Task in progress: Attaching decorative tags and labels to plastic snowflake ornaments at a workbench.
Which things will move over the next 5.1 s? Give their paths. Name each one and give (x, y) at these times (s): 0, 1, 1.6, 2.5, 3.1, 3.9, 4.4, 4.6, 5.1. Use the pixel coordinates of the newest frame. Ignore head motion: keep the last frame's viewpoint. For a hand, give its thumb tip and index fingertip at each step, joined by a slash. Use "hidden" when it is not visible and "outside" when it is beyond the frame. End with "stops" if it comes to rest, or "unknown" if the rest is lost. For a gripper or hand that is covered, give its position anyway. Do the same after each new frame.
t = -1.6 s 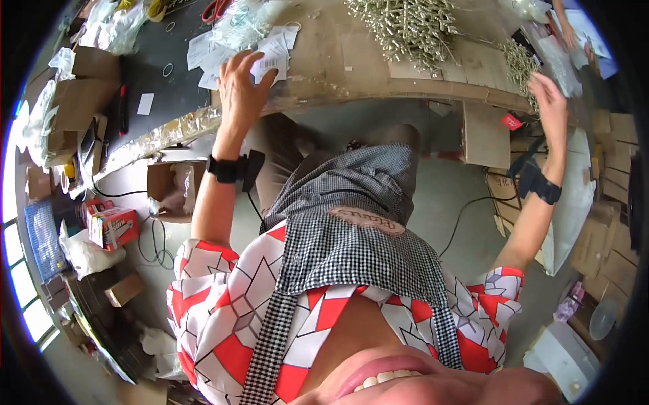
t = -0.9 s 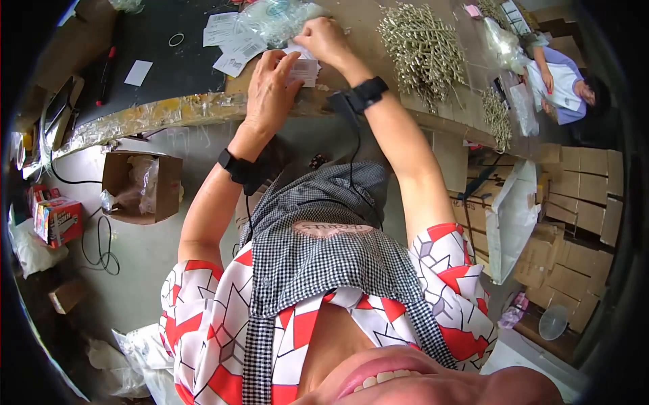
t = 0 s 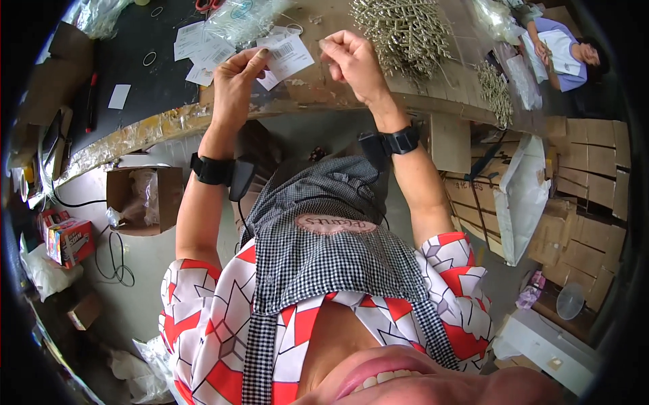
red and white barcode tag: (286, 59) (273, 37) (242, 47) (245, 55) (265, 57) (325, 59) (368, 106) (408, 137) (439, 132)
clear plastic loop fastener: (319, 43) (333, 46) hidden hidden (323, 32) (324, 49) hidden hidden hidden
left hand: (263, 53)/(269, 52) (245, 44)/(252, 44) (236, 57)/(239, 53) (240, 65)/(245, 59) (263, 60)/(265, 53) (301, 67)/(312, 45) (319, 111)/(334, 81) (324, 176)/(340, 154) outside
right hand: (324, 44)/(324, 50) (335, 44)/(332, 48) (316, 51)/(318, 49) (325, 47)/(328, 45) (328, 34)/(328, 35) (330, 50)/(327, 52) (370, 102)/(358, 102) (405, 131)/(395, 131) (428, 136)/(424, 131)

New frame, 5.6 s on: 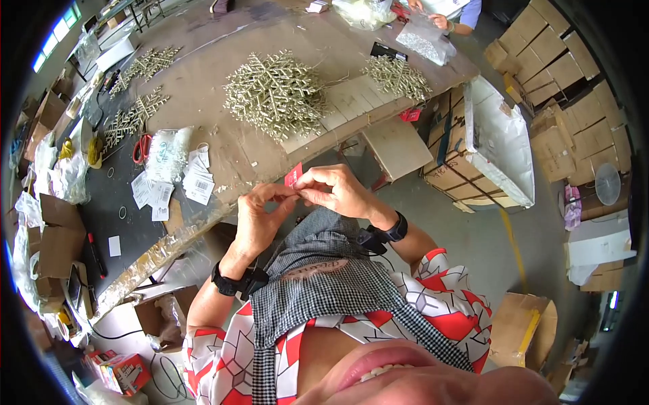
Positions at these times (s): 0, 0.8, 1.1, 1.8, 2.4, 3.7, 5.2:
red and white barcode tag: (294, 176) (316, 167) (320, 171) (339, 172) (322, 177) (298, 154) (285, 187)
clear plastic loop fastener: (296, 191) hidden hidden (339, 164) (323, 165) (292, 139) hidden
left hand: (293, 203)/(294, 195) (310, 184)/(307, 181) (318, 188)/(315, 186) (284, 101)/(282, 83) (224, 135)/(219, 111) (285, 143)/(286, 138) (265, 145)/(268, 152)
right hand: (303, 194)/(299, 189) (320, 189)/(317, 180) (327, 191)/(327, 184) (348, 174)/(348, 176) (334, 172)/(333, 174) (303, 142)/(303, 139) (287, 184)/(287, 182)

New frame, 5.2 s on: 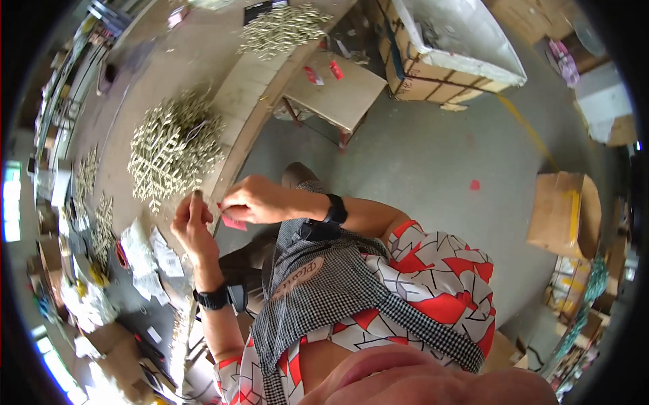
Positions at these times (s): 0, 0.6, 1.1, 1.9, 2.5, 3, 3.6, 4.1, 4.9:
red and white barcode tag: (234, 220) (239, 228) (301, 69) (233, 170) (227, 185) (227, 190) (219, 193) (217, 195) (210, 195)
clear plastic loop fastener: hidden hidden hidden (218, 168) (210, 177) (209, 180) (203, 185) (200, 184) (198, 189)
left hand: (197, 195)/(204, 198) (190, 213)/(194, 212) (206, 211)/(217, 210) (213, 174)/(215, 169) (208, 183)/(211, 176) (203, 184)/(210, 180) (198, 193)/(203, 189) (201, 193)/(206, 188) (192, 202)/(191, 197)
right hand: (233, 216)/(233, 213) (231, 222)/(230, 219) (301, 58)/(294, 56) (227, 155)/(225, 151) (218, 174)/(214, 171) (221, 177)/(217, 174) (211, 181)/(210, 179) (204, 184)/(204, 183) (216, 185)/(206, 183)

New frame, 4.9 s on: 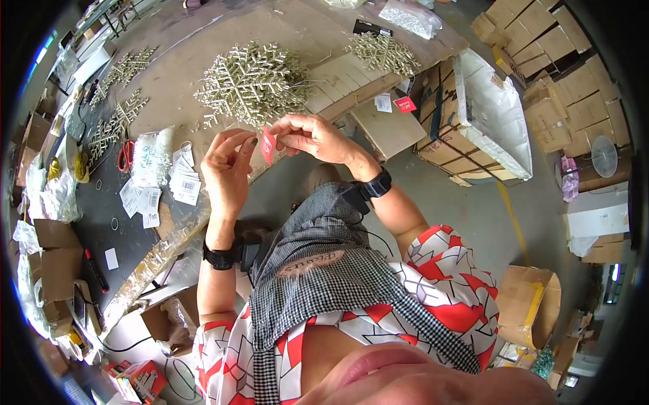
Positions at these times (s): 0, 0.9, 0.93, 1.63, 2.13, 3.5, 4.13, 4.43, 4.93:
red and white barcode tag: (268, 145) (279, 136) (278, 138) (276, 156) (275, 168) hidden (280, 136) (344, 126) (429, 121)
gold snowflake ornament: (246, 86) (246, 86) (246, 86) (246, 86) (246, 86) (246, 86) (246, 86) (232, 93) (391, 53)
clear plastic loop fastener: (262, 133) (275, 131) (274, 134) (283, 147) (286, 137) hidden hidden hidden hidden
left hand: (251, 140)/(250, 136) (270, 139)/(269, 133) (270, 140)/(269, 133) (272, 151)/(277, 145) (283, 144)/(284, 141) (282, 137)/(298, 119) (291, 164)/(300, 147) (307, 192)/(320, 174) (235, 179)/(232, 159)
right hand: (280, 139)/(270, 132) (285, 133)/(278, 129) (284, 135)/(277, 129) (287, 150)/(284, 142) (291, 142)/(290, 132) (292, 135)/(291, 129) (263, 110)/(255, 129) (274, 120)/(261, 131) (422, 65)/(414, 68)

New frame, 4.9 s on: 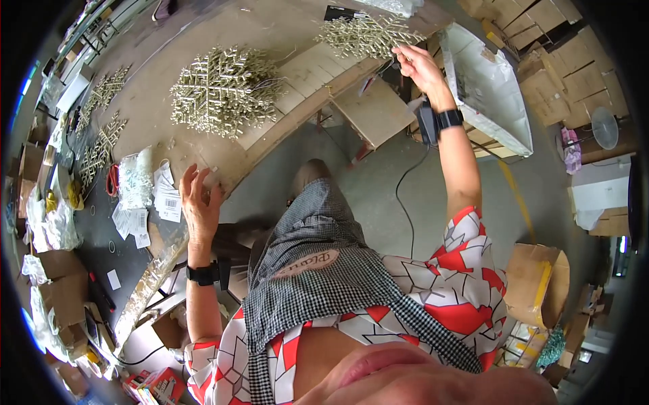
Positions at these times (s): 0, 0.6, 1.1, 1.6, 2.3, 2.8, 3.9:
red and white barcode tag: (416, 104) (366, 88) stops
gold snowflake ornament: (367, 36) (347, 45) hidden hidden (342, 42) (330, 37) (325, 40)
right hand: (402, 46)/(393, 50) (335, 20)/(335, 19) (261, 34)/(265, 37) (243, 20)/(248, 26) (373, 61)/(367, 43) (361, 56)/(355, 41) (179, 174)/(181, 171)

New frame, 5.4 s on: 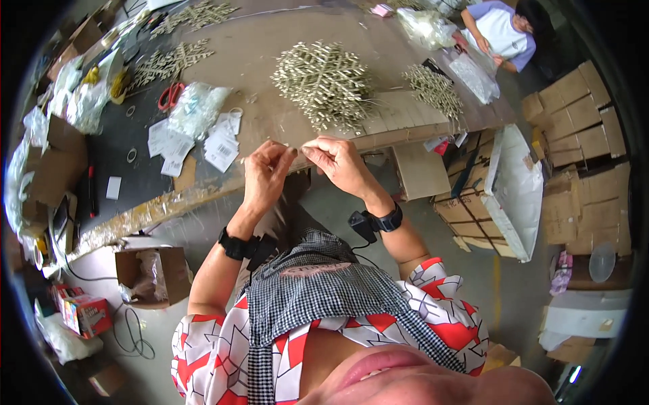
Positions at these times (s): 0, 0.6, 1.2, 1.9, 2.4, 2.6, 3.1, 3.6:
white barcode tag: (220, 152) (220, 152) (224, 148) (214, 136) (198, 130) (197, 137) (285, 114) (313, 113)
clear plastic loop fastener: (298, 149) (366, 155) (404, 150) (344, 151) (345, 159) (345, 160) (343, 133) (342, 128)
left hand: (293, 153)/(292, 156) (222, 172)/(209, 147) (223, 165)/(210, 141) (209, 137)/(211, 153) (184, 138)/(183, 132) (181, 141)/(178, 138) (267, 121)/(275, 108) (298, 123)/(305, 107)
right hand: (305, 156)/(305, 157) (380, 142)/(373, 143) (422, 141)/(415, 135) (357, 136)/(350, 136) (358, 144)/(352, 146) (354, 145)/(349, 147) (359, 125)/(355, 123) (344, 133)/(345, 134)

